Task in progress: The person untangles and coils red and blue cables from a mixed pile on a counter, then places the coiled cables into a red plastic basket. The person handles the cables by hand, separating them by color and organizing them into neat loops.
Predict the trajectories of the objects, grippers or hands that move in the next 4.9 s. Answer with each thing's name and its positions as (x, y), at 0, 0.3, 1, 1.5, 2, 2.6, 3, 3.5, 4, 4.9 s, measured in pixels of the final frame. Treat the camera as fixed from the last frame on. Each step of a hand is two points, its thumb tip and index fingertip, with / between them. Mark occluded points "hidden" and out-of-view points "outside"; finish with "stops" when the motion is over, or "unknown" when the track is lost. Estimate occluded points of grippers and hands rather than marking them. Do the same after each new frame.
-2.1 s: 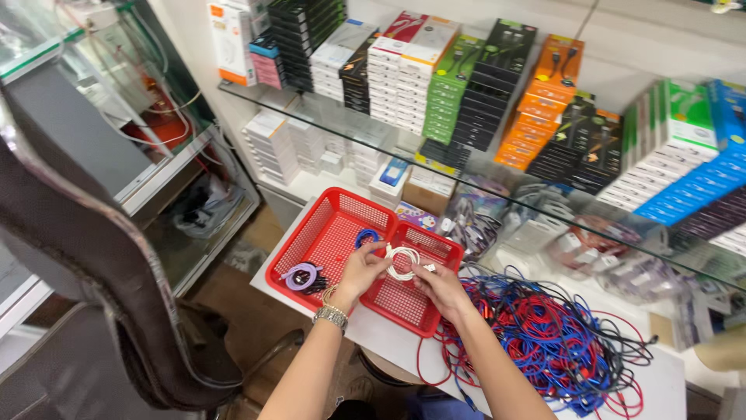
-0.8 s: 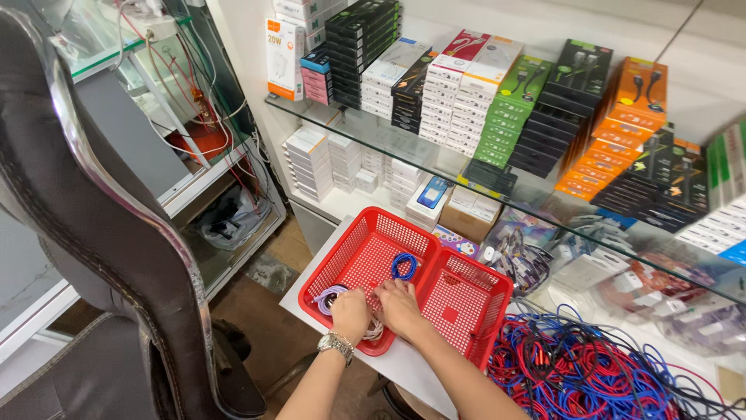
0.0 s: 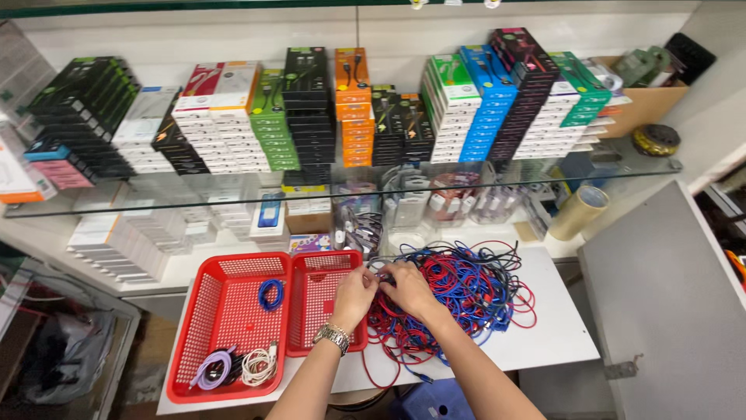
red charging cable: hidden hidden hidden hidden hidden hidden (459, 264) (446, 231) (442, 231) (452, 230)
left hand: (376, 280)/(372, 280) (393, 280)/(383, 280) (409, 249)/(412, 252) (415, 255)/(424, 259) (473, 259)/(466, 265) (447, 294)/(445, 272) (458, 273)/(450, 270) (423, 217)/(432, 228) (420, 248)/(427, 242) (412, 240)/(410, 241)
right hand: (384, 287)/(383, 272) (436, 277)/(444, 263) (424, 277)/(426, 273) (502, 234)/(492, 234) (461, 281)/(465, 263) (489, 294)/(491, 263) (510, 312)/(511, 270) (447, 279)/(449, 270) (473, 215)/(458, 219) (503, 258)/(530, 234)

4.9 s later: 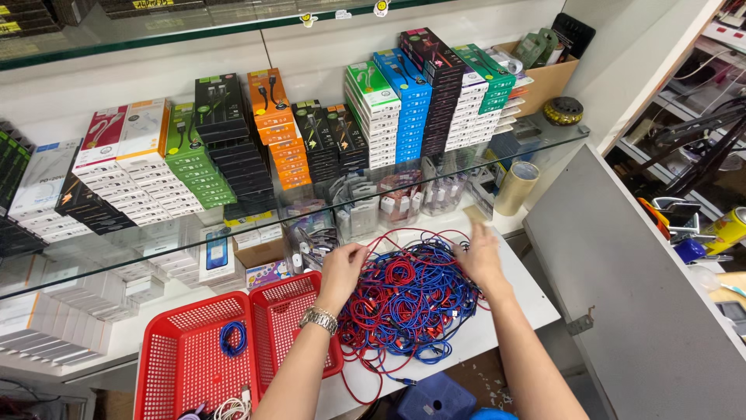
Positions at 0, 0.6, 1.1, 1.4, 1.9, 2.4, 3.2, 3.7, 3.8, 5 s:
red charging cable: (402, 231) (392, 243) (387, 245) (385, 239) (366, 232) (344, 241) (343, 245) (376, 257) (376, 256) (300, 233)
left hand: (365, 249)/(364, 251) (364, 267)/(370, 277) (361, 272)/(356, 288) (345, 280)/(332, 297) (346, 262)/(347, 280) (328, 220)/(341, 222) (329, 230)/(341, 226) (371, 279)/(362, 305) (359, 270)/(358, 297) (291, 218)/(303, 204)
right hand: (455, 247)/(474, 219) (422, 227)/(419, 227) (426, 223)/(428, 229) (435, 204)/(437, 209) (412, 209)/(407, 215) (355, 292)/(358, 296) (360, 281)/(351, 288) (400, 239)/(400, 240) (401, 234)/(399, 236) (345, 291)/(341, 301)

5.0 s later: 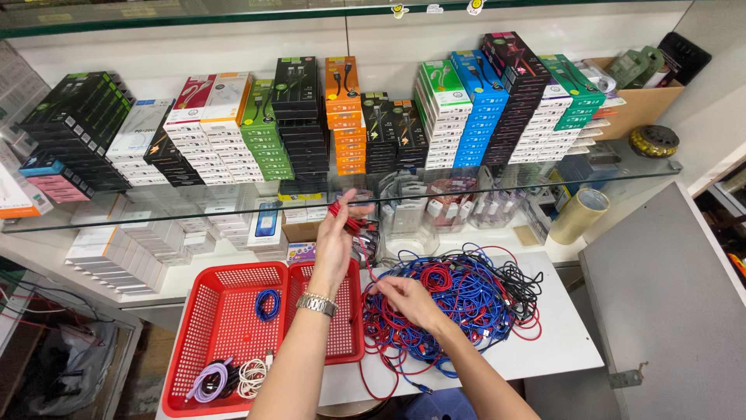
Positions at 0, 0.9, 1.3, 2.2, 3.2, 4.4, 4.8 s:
red charging cable: (347, 222) (341, 249) (363, 273) (375, 262) (373, 255) (364, 258) (329, 279)
left hand: (343, 206)/(355, 194) (360, 252)/(360, 254) (349, 258)/(351, 274) (362, 264)/(369, 265) (372, 260)/(366, 259) (356, 260)/(360, 261) (320, 278)/(320, 278)
right hand: (380, 287)/(373, 296) (367, 290)/(363, 291) (372, 262)/(362, 260) (393, 255)/(381, 251) (374, 259)/(372, 259) (395, 257)/(373, 263) (345, 278)/(341, 264)

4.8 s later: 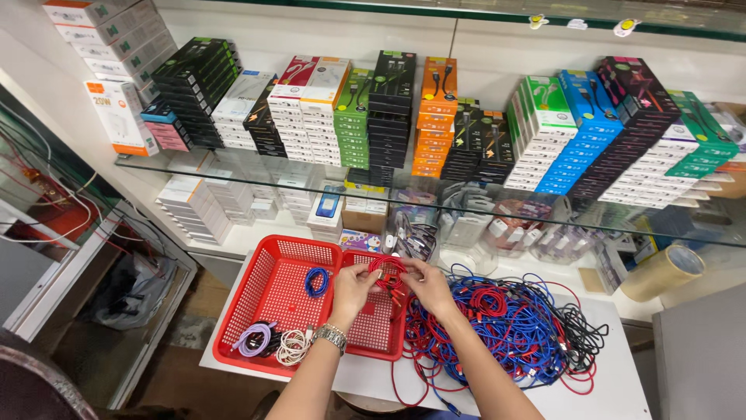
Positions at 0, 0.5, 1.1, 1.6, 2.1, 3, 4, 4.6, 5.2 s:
red charging cable: (387, 274) (360, 282) stops
red charging cable: (487, 303) (487, 303) (487, 303) (487, 303) (489, 302) (530, 280) (439, 297) (458, 285) (469, 282)
left hand: (379, 271)/(378, 270) (357, 294)/(348, 281) (363, 285)/(360, 273) (428, 292)/(433, 288) (478, 293)/(472, 287) (521, 275)/(523, 270) (435, 262)/(450, 261) (470, 283)/(464, 276) (480, 271)/(473, 265)
right hand: (403, 277)/(402, 263) (374, 280)/(372, 272) (372, 278)/(381, 269) (464, 293)/(471, 288) (506, 308)/(510, 307) (580, 296)/(567, 305) (473, 303)/(470, 296) (485, 273)/(490, 274) (489, 279)/(487, 283)

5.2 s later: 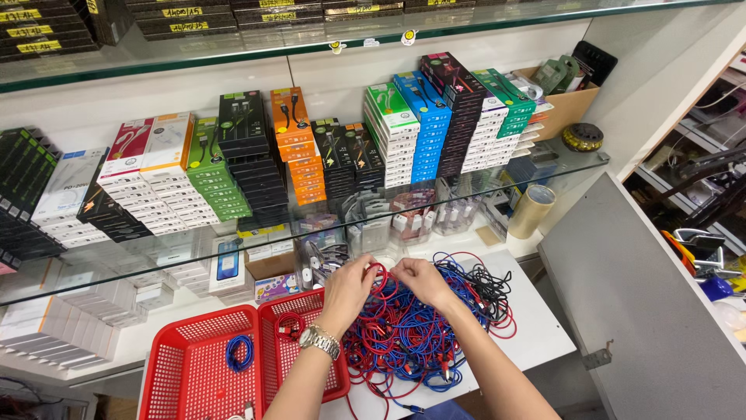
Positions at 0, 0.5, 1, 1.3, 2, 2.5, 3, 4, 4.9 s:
red charging cable: (379, 281) (367, 253) (393, 288) (385, 290) (411, 279) (395, 269) (396, 280) (405, 262) (412, 263)
left hand: (377, 270)/(370, 268) (352, 253)/(351, 254) (394, 281)/(399, 293) (387, 269)/(382, 280) (405, 287)/(414, 304) (372, 257)/(391, 260) (378, 259)/(383, 265) (387, 263)/(393, 264) (361, 259)/(366, 263)
right hand: (391, 272)/(392, 276) (407, 270)/(400, 283) (408, 283)/(397, 266) (393, 306)/(388, 307) (445, 258)/(438, 247) (423, 276)/(420, 282) (433, 290)/(430, 299) (422, 250)/(412, 261) (483, 229)/(476, 232)

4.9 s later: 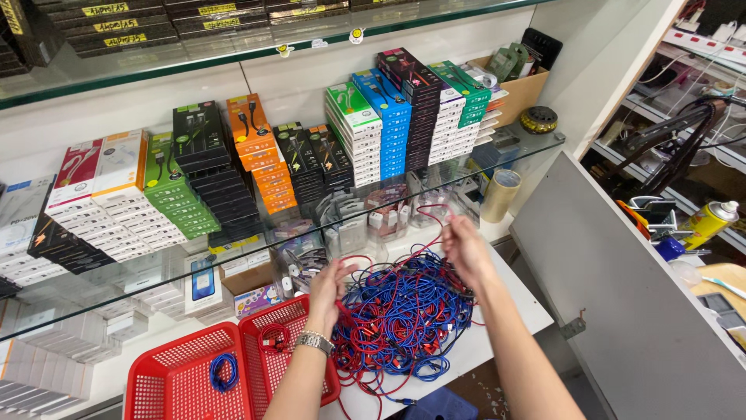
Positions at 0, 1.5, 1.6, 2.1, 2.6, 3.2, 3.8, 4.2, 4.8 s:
red charging cable: (390, 259) (403, 268) (404, 262) (376, 244) (328, 268) (355, 265) (369, 281) (367, 262) (357, 247)
left hand: (339, 260)/(346, 264) (337, 273)/(337, 273) (353, 280)/(352, 283) (352, 271)/(357, 289) (300, 232)/(312, 232) (342, 248)/(369, 252) (368, 270)/(381, 283) (356, 258)/(367, 272) (297, 256)/(310, 262)
right hand: (454, 218)/(449, 222) (471, 274)/(472, 269) (461, 287)/(460, 266) (408, 226)/(405, 231) (357, 320)/(358, 325) (386, 249)/(382, 252) (386, 262)/(385, 268) (415, 246)/(406, 238) (423, 241)/(417, 247)

